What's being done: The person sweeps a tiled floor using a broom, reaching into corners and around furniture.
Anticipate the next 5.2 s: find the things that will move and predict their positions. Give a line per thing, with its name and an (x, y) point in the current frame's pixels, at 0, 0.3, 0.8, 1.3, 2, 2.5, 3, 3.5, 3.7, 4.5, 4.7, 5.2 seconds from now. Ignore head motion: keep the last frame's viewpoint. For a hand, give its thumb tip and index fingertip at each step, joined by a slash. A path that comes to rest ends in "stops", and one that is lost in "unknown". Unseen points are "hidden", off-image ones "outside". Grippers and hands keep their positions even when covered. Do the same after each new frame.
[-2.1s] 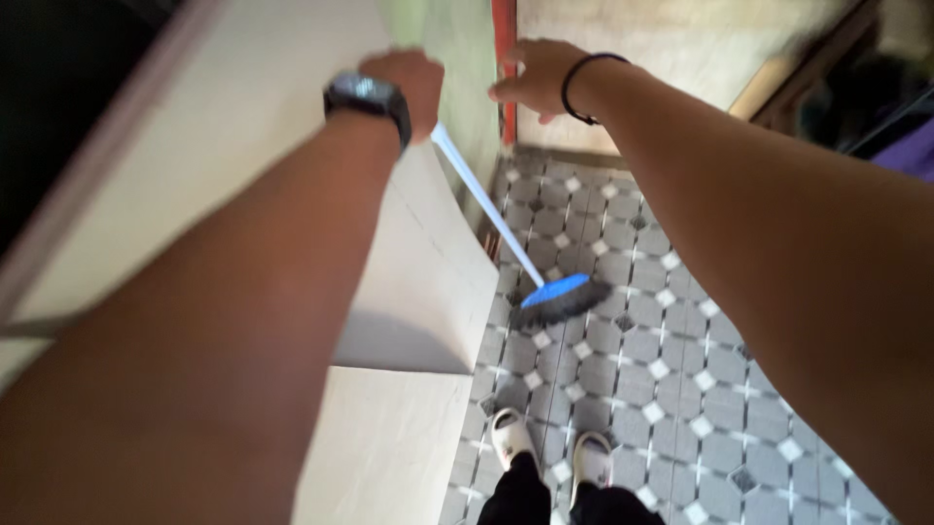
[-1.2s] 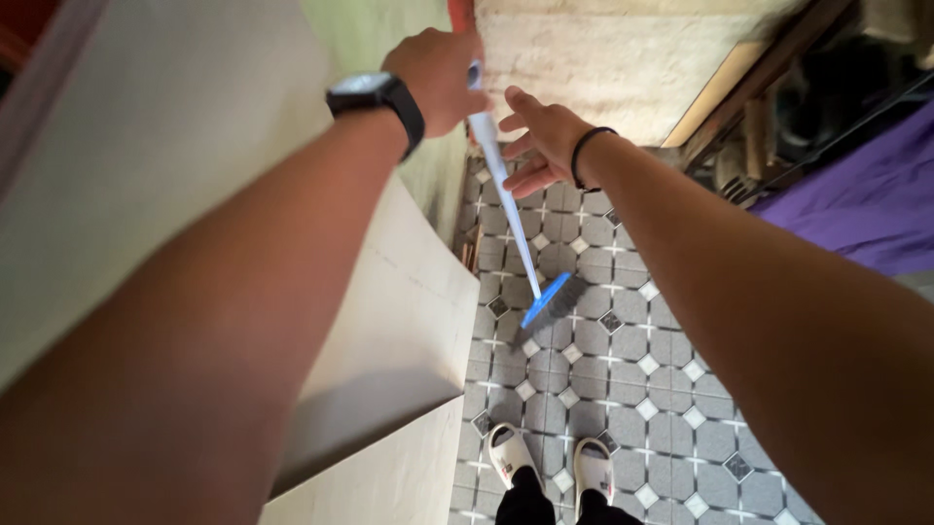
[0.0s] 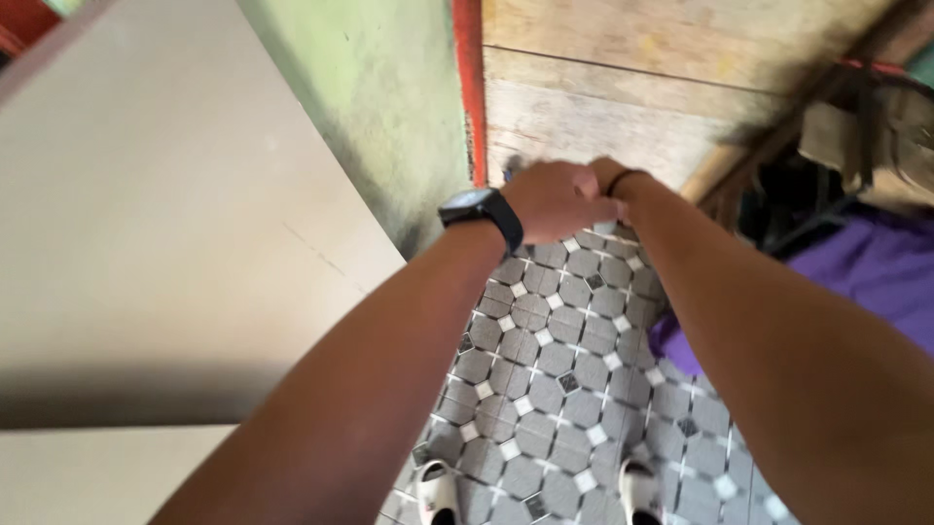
blue broom with pale handle: (584, 216) (572, 229) (587, 237) (593, 184) (606, 169) (616, 151) (652, 140) (662, 139) (648, 160) (706, 159) (694, 177) (729, 204)
left hand: (621, 212)/(577, 223) (647, 233)/(607, 212) (688, 262)/(651, 225) (633, 212)/(610, 181) (646, 220)/(626, 193) (617, 222)/(597, 196) (612, 223)/(597, 197) (618, 199)/(606, 197) (626, 177)/(607, 188) (637, 212)/(630, 194) (644, 220)/(637, 182) (658, 242)/(647, 202)
right hand: (574, 196)/(577, 201) (581, 220)/(583, 223) (623, 255)/(624, 256) (654, 206)/(664, 210) (652, 190)/(654, 189) (668, 155)/(660, 154) (689, 137)/(681, 141) (699, 130)/(690, 134) (690, 170)/(691, 165) (739, 142)/(727, 153) (729, 178)/(734, 178) (761, 198)/(760, 201)

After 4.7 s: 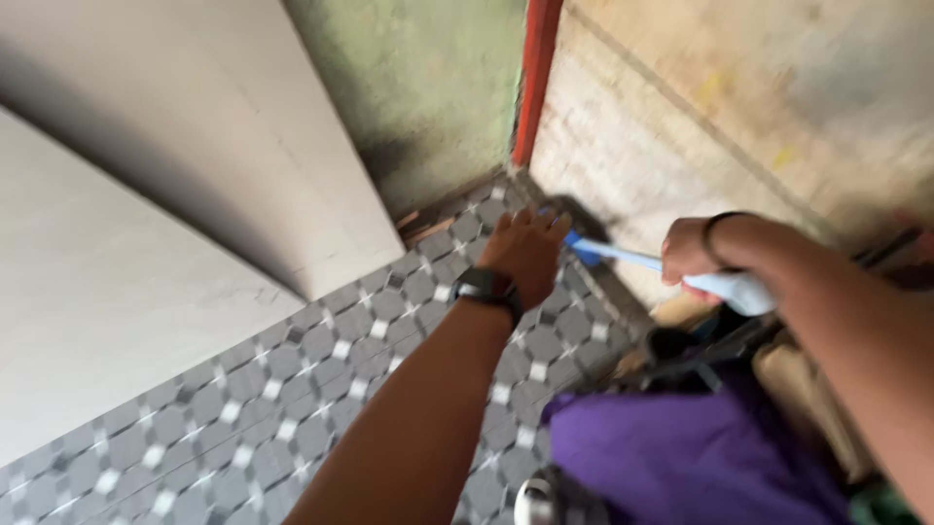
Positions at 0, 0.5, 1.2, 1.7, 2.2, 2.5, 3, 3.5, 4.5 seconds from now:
blue broom with pale handle: (642, 260) (654, 305) (636, 326) (560, 346) (538, 354) (538, 340) (533, 340) (500, 362) (439, 327)
left hand: (545, 257)/(563, 217) (553, 290)/(569, 247) (562, 293)/(568, 270) (529, 322)/(555, 297) (550, 342)/(562, 325) (542, 337)/(538, 335) (515, 330)/(537, 324) (442, 327)/(484, 385) (410, 360)/(451, 405)
right hand: (670, 280)/(682, 287) (685, 317)/(686, 323) (649, 338)/(657, 342) (575, 373)/(579, 372) (529, 360)/(537, 362) (530, 333)/(533, 337) (518, 315)/(515, 321) (473, 311)/(465, 323) (465, 307)/(468, 331)

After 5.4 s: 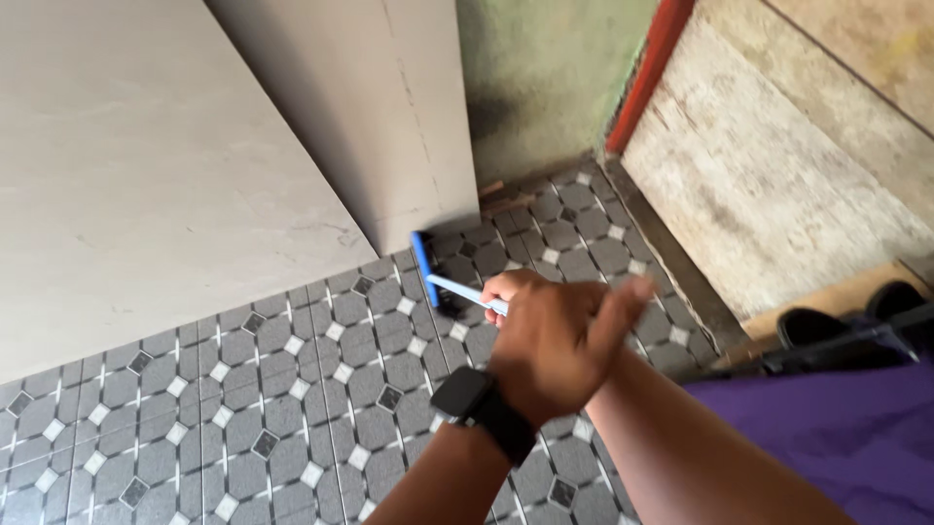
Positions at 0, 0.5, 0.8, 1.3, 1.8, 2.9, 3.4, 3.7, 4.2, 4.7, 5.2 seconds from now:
blue broom with pale handle: (489, 302) (500, 304) (458, 295) (516, 307) (461, 312) (523, 351) (572, 330) (594, 303) (577, 322) (566, 327) (563, 357)
left hand: (639, 293)/(611, 339) (531, 323)/(516, 300) (485, 303)/(476, 256) (512, 330)/(508, 326) (455, 334)/(439, 318) (521, 399)/(510, 354) (581, 390)/(586, 349) (599, 329)/(580, 295) (593, 305)/(577, 272) (532, 365)/(549, 314) (451, 334)/(465, 327)
right hand: (509, 299)/(494, 304) (463, 310)/(469, 309) (418, 283)/(425, 287) (509, 300)/(510, 309) (461, 308)/(461, 313) (507, 330)/(504, 335) (558, 326)/(548, 322) (583, 282)/(575, 281) (580, 287)/(576, 299) (540, 326)/(547, 318) (548, 351)/(543, 354)

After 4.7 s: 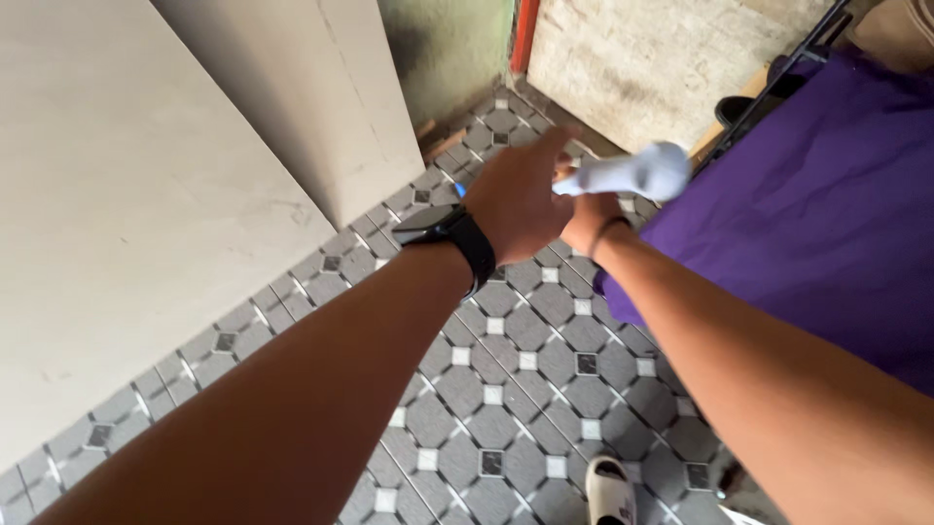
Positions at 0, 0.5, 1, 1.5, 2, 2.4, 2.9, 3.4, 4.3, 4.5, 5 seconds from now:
blue broom with pale handle: (563, 185) (573, 209) (613, 189) (606, 179) (583, 195) (578, 187) (619, 193) (615, 254) (747, 373) (742, 390) (807, 448)
left hand: (569, 189)/(570, 135) (471, 205)/(479, 200) (450, 177)/(442, 190) (414, 211)/(407, 222) (363, 217)/(353, 218) (360, 210)/(353, 211) (364, 211)/(354, 218) (397, 202)/(389, 203) (513, 284)/(483, 290) (541, 306)/(510, 311) (560, 346)/(526, 346)
right hand: (540, 191)/(542, 185) (556, 208)/(552, 213) (604, 179)/(591, 189) (605, 170)/(593, 168) (577, 186)/(572, 193) (572, 187)/(560, 192) (625, 173)/(614, 183) (602, 251)/(594, 252) (762, 367)/(740, 370) (727, 389)/(713, 382) (796, 441)/(774, 436)

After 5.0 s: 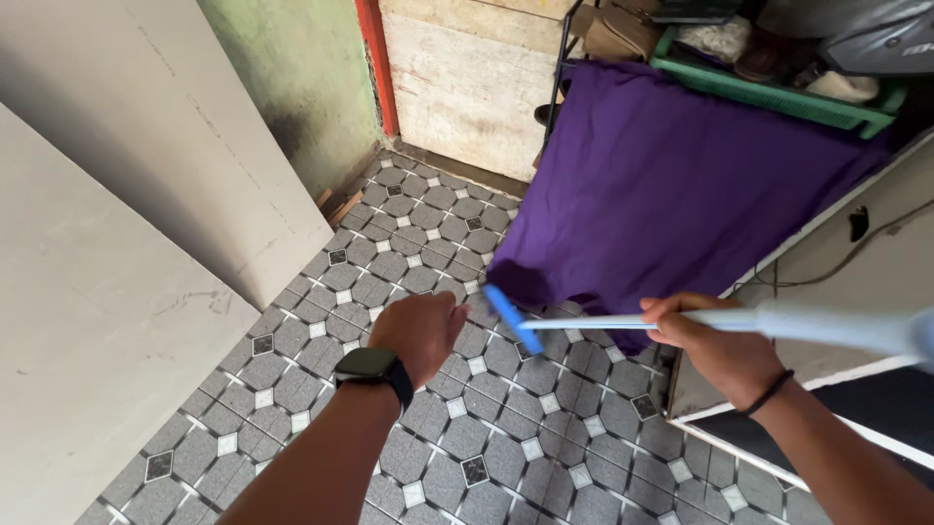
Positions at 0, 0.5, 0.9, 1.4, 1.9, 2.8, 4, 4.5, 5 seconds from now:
blue broom with pale handle: (671, 319) (714, 362) (733, 394) (783, 385) (743, 391) (681, 400) outside outside (676, 404)
left hand: (468, 310)/(447, 324) (525, 340)/(499, 350) (561, 366)/(541, 358) (582, 376)/(574, 368) (547, 389)/(542, 382) (527, 398)/(519, 388) (740, 495)/(736, 478) (666, 495)/(667, 474) (550, 434)/(561, 407)
right hand: (662, 317)/(651, 322) (693, 354)/(682, 364) (712, 385)/(705, 393) (761, 370)/(746, 375) (708, 383)/(693, 387) (658, 395)/(653, 400) outside/(899, 524) (739, 521)/(724, 518) (654, 384)/(644, 386)

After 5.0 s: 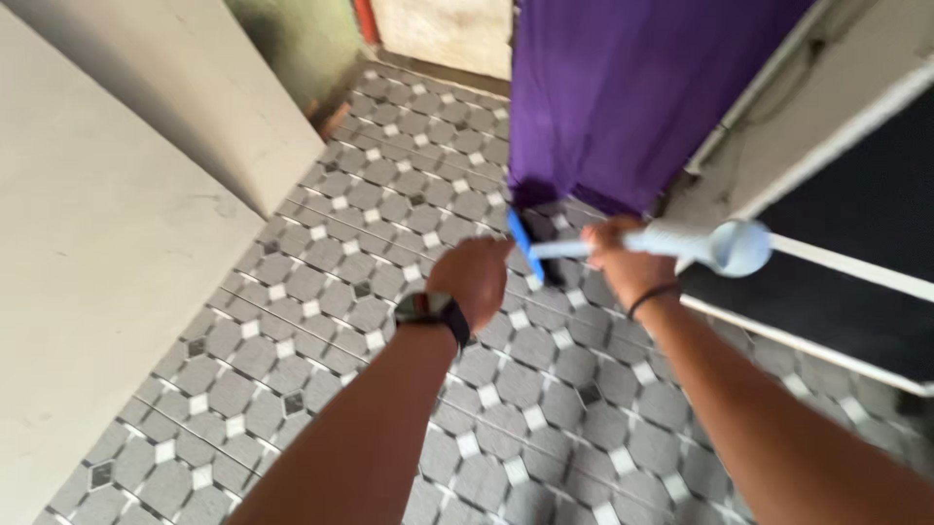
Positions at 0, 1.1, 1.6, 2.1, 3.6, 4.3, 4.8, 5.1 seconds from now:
blue broom with pale handle: (613, 245) (455, 226) (452, 245) (387, 209) (390, 189) (362, 210) (330, 219) (305, 212)
left hand: (498, 270)/(510, 251) (445, 242)/(436, 228) (442, 262)/(441, 261) (393, 220)/(397, 209) (339, 181)/(335, 166) (339, 216)/(340, 190) (292, 224)/(302, 199) (291, 223)/(266, 186)
right hand: (593, 228)/(587, 234) (435, 219)/(433, 228) (435, 243)/(430, 250) (374, 209)/(374, 203) (376, 194)/(392, 197) (360, 222)/(369, 226) (320, 232)/(330, 231) (296, 220)/(305, 220)

